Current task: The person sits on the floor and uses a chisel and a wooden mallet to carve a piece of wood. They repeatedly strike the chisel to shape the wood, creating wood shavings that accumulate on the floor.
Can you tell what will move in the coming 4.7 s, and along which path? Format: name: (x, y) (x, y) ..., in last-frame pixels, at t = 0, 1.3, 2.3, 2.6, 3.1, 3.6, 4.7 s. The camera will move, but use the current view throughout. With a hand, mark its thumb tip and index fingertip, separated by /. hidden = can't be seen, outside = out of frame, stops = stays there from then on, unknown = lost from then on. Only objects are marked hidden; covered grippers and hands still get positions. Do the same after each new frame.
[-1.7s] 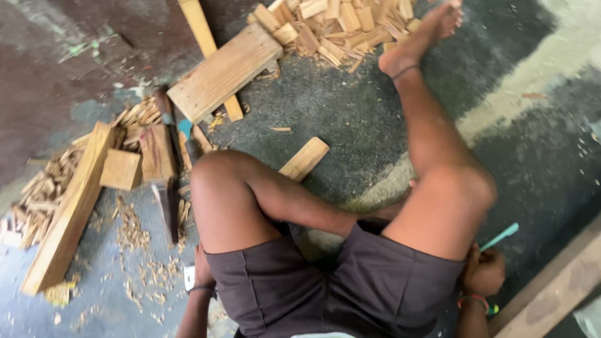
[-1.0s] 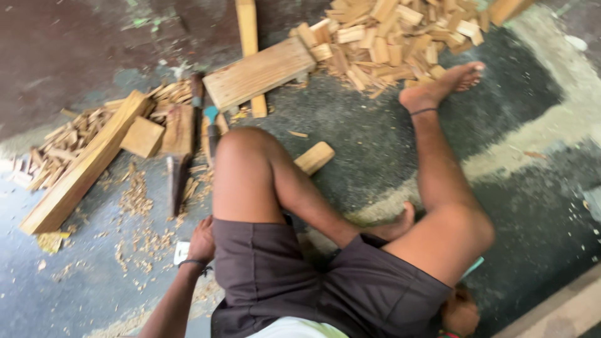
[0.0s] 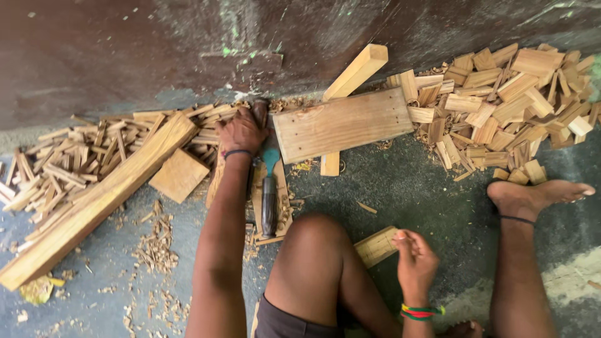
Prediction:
chisel with brown wooden handle: (259, 120) (412, 253) (456, 272) (453, 271) (466, 278) (468, 282) (468, 272)
wooden mallet: (217, 180) (218, 205) (384, 171) (416, 189) (436, 211) stops
short flat piece of light wood: (377, 247) (377, 247) (377, 247) (377, 247) (369, 216) (377, 227) (390, 239)
left hand: (268, 132)/(242, 111) (233, 256)/(201, 253) (349, 218)/(332, 209) (396, 239)/(379, 232) (366, 223)/(343, 206) (374, 235)/(361, 220) (379, 257)/(372, 224)
right hand: (402, 234)/(401, 231) (384, 245)/(379, 250) (422, 281)/(420, 297) (422, 282)/(418, 293) (435, 289)/(429, 297) (431, 292)/(426, 299) (427, 277)/(420, 283)

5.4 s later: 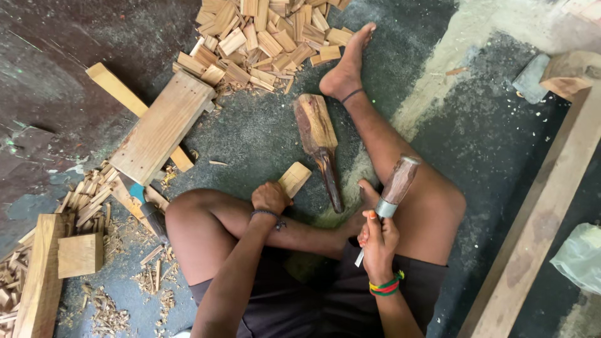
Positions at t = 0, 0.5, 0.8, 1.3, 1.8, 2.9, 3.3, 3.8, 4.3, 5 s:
chisel with brown wooden handle: (391, 199) (375, 196) (363, 189) (270, 175) (275, 170) (273, 173) (255, 172) (260, 175) (249, 175) (244, 175)
short flat piece of light wood: (290, 183) (294, 182) (296, 182) (260, 204) (260, 204) (290, 195) (285, 194) (289, 193) (297, 188) (297, 188)
left hand: (292, 202)/(277, 192) (296, 203)/(277, 186) (301, 198)/(278, 182) (272, 183)/(282, 145) (296, 176)/(284, 172) (292, 171)/(282, 169) (272, 165)/(267, 168) (282, 175)/(274, 175) (262, 164)/(260, 167) (258, 167)/(255, 171)
right hand: (369, 215)/(364, 219) (357, 214)/(353, 217) (347, 203)/(345, 203) (285, 195)/(289, 192) (316, 195)/(328, 173) (302, 196)/(295, 173) (307, 196)/(291, 173) (306, 197)/(291, 174) (357, 71)/(378, 48) (375, 33)/(378, 34)

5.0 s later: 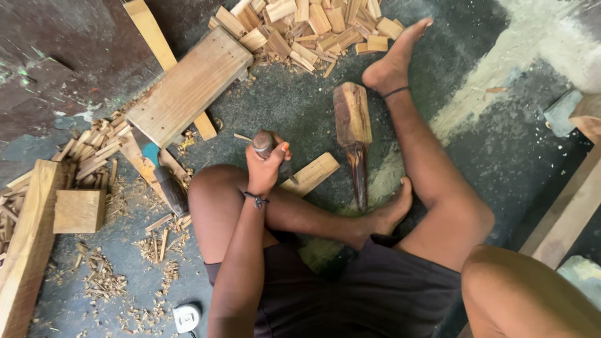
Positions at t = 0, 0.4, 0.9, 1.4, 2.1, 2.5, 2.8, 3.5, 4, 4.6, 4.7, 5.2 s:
left hand: (285, 145)/(282, 148) (284, 140)/(280, 142) (284, 140)/(281, 142) (283, 137)/(280, 140) (276, 133)/(276, 137) (275, 137)/(275, 141) (282, 135)/(281, 138) (289, 142)/(286, 145) (302, 146)/(298, 150) (272, 130)/(272, 135) (275, 134)/(275, 136) (260, 139)/(261, 144)
right hand: (426, 27)/(422, 30) (433, 33)/(418, 37) (414, 19)/(429, 23) (400, 23)/(431, 20) (434, 25)/(417, 32) (415, 20)/(428, 21) (379, 44)/(433, 12) (435, 16)/(428, 22) (429, 12)/(422, 18) (432, 19)/(395, 15) (438, 13)/(405, 8) (402, 28)/(421, 33)

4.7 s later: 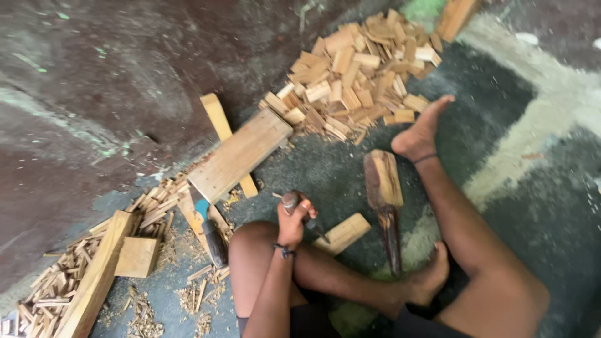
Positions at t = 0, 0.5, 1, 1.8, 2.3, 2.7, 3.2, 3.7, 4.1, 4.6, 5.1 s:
chisel with brown wooden handle: (300, 210) (297, 219) (296, 217) (325, 215) (359, 228) (421, 239) (389, 218) (396, 222) (388, 232) (383, 230) (379, 234)
left hand: (309, 201)/(309, 203) (296, 206)/(297, 210) (296, 201)/(296, 205) (344, 213)/(338, 213) (382, 244)/(373, 236) (246, 229)/(234, 215) (231, 269)/(244, 258) (237, 278)/(246, 267) (240, 256)/(245, 247) (235, 261)/(245, 254) (235, 269)/(248, 267)
right hand: (454, 100)/(427, 95) (423, 112)/(444, 114) (447, 117)/(435, 117) (453, 97)/(449, 102) (407, 275)/(429, 244) (401, 256)/(394, 254) (365, 219)/(358, 217) (367, 224)/(363, 223) (360, 231)/(357, 230) (358, 232)/(356, 231) (355, 234)/(353, 233)

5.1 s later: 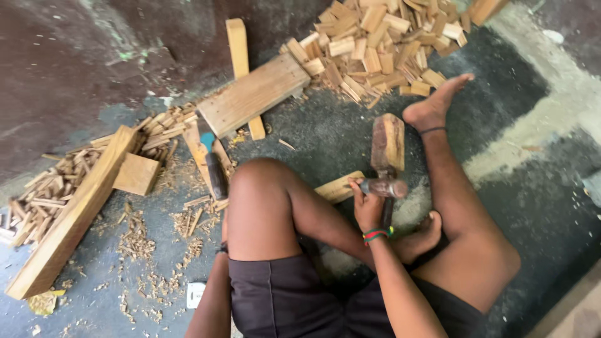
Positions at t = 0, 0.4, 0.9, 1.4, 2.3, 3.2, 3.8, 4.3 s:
chisel with brown wooden handle: (376, 187) (378, 185) (381, 183) (385, 180) (354, 173) (350, 157) (357, 167) (367, 156)
wooden mallet: (388, 158) (388, 158) (388, 158) (388, 158) (388, 158) (387, 165) (452, 154) (563, 220)
left hand: (228, 206)/(241, 208) (243, 218)/(244, 213) (252, 232)/(248, 224) (261, 252)/(257, 237) (364, 189)/(367, 152) (363, 169)/(358, 165) (369, 177)/(364, 169) (378, 163)/(382, 162)
right hand: (353, 183)/(352, 184) (356, 184)/(354, 184) (357, 182)/(355, 182) (359, 178)/(356, 178) (349, 190)/(350, 184) (376, 200)/(386, 203) (427, 211)/(436, 200) (506, 231)/(514, 225)

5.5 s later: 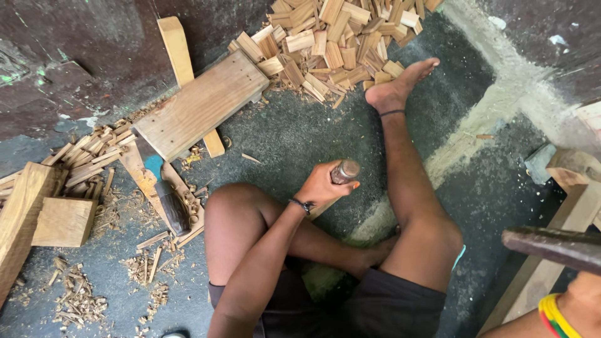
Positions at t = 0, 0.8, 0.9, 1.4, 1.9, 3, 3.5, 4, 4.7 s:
chisel with brown wooden handle: (342, 174) (345, 176) (346, 177) (344, 184) (343, 191) (320, 162) (332, 173) (346, 182) (315, 164)
wooden mallet: (563, 249) (577, 215) (560, 226) (391, 189) (436, 228) (444, 227) (532, 263) (451, 180) (409, 230)
left hand: (357, 186)/(350, 173) (355, 187)/(345, 176) (356, 189)/(344, 178) (349, 185)/(346, 171) (349, 203)/(346, 193) (341, 173)/(339, 168) (347, 185)/(342, 174) (354, 192)/(351, 178) (325, 175)/(323, 168)
right hand: (444, 70)/(434, 74) (430, 55)/(419, 60) (433, 48)/(421, 54) (402, 233)/(426, 216) (420, 267)/(439, 262) (423, 266)/(440, 261) (454, 245)/(495, 228) (415, 239)/(444, 219) (402, 271)/(423, 258)

